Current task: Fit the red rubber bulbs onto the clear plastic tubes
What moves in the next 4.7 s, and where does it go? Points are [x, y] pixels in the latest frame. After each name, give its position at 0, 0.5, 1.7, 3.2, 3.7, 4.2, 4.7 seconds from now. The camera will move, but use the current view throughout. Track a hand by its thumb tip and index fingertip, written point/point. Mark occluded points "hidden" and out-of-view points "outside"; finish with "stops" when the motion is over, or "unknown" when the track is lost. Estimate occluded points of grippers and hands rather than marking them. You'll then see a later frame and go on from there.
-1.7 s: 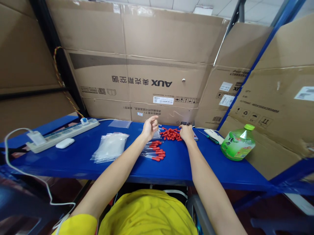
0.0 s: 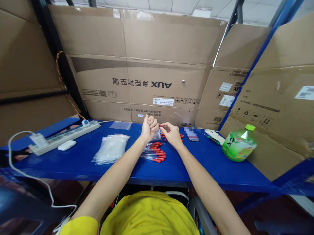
left hand: [148, 113]/[151, 123] [148, 112]/[151, 123] [156, 113]/[157, 118] [154, 112]/[154, 119] [158, 113]/[157, 120] stops

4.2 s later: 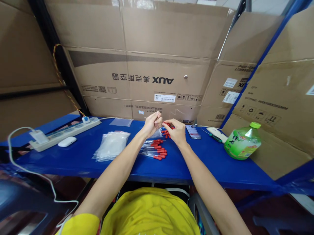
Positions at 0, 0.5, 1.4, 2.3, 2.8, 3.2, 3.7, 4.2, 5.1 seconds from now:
left hand: [161, 111]/[158, 117] [161, 111]/[158, 118] [158, 110]/[157, 117] [146, 108]/[153, 116] [149, 111]/[150, 116] stops

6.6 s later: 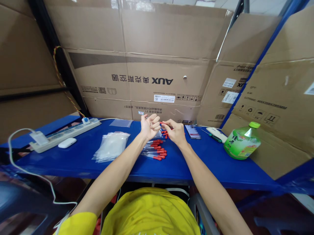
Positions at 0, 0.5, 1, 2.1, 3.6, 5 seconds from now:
red rubber bulb: [163, 123] [163, 123] [163, 124] [160, 136] hidden hidden
clear plastic tube: [157, 123] [157, 123] [158, 123] [152, 136] hidden hidden
left hand: [149, 113]/[149, 121] [150, 113]/[149, 121] [149, 112]/[150, 121] [142, 114]/[146, 119] [159, 133]/[159, 134] [167, 128]/[166, 131]
right hand: [163, 125]/[162, 125] [163, 125]/[161, 125] [162, 123]/[162, 126] [157, 138]/[156, 138] [171, 124]/[171, 126] [183, 141]/[179, 134]

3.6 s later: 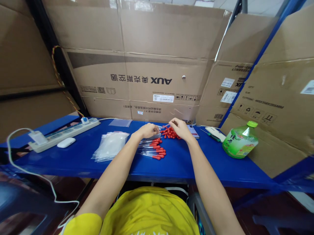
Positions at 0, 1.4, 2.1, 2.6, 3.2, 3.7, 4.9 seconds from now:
red rubber bulb: hidden [181, 134] [175, 128] stops
clear plastic tube: [158, 132] [162, 129] [169, 128] [170, 128] [169, 129] [170, 127] [170, 124]
left hand: [158, 133]/[158, 134] [166, 128]/[165, 131] [172, 129]/[172, 130] [172, 130]/[174, 130] [172, 131]/[173, 133] [171, 128]/[174, 129] [161, 112]/[165, 118]
right hand: [170, 123]/[170, 126] [182, 141]/[178, 133] [175, 130]/[174, 127] [175, 129]/[174, 129] [175, 131]/[172, 131] [175, 129]/[174, 128] [176, 128]/[175, 126]

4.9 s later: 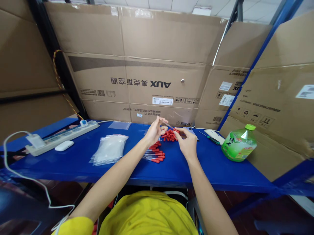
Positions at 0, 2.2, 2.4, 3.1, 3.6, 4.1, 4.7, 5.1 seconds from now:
red rubber bulb: [176, 131] [157, 140] [156, 138] hidden hidden hidden hidden hidden
clear plastic tube: [169, 127] [150, 140] [148, 138] hidden hidden hidden hidden hidden
right hand: [175, 131]/[174, 129] [158, 140]/[159, 141] [155, 140]/[155, 140] [163, 141]/[162, 142] [166, 136]/[165, 136] [168, 138]/[167, 138] [170, 137]/[169, 138] [170, 138]/[169, 139]

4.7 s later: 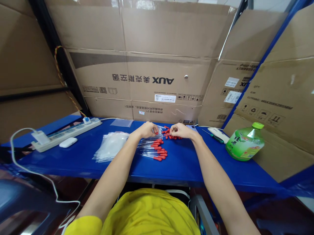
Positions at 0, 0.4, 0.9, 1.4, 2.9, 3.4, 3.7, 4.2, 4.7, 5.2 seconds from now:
red rubber bulb: [171, 131] [171, 131] [171, 129] [168, 125] [167, 120] [167, 119] [168, 121] [168, 122] [167, 124] [168, 121]
clear plastic tube: [156, 132] [158, 132] [160, 132] [163, 125] [162, 122] stops
left hand: [153, 135]/[158, 134] [155, 138]/[161, 135] [158, 139]/[160, 136] [166, 127]/[166, 126] [164, 121]/[164, 126] [164, 118]/[165, 124] [166, 120]/[167, 126] [166, 123]/[167, 126] [165, 124]/[167, 127] [165, 122]/[166, 124]
right hand: [172, 135]/[171, 136] [173, 136]/[172, 137] [172, 132]/[172, 134] [167, 126]/[167, 127] [169, 120]/[168, 120] [166, 121]/[167, 120] [166, 121]/[167, 121] [166, 123]/[166, 123] [166, 124]/[165, 124] [166, 123]/[166, 122]

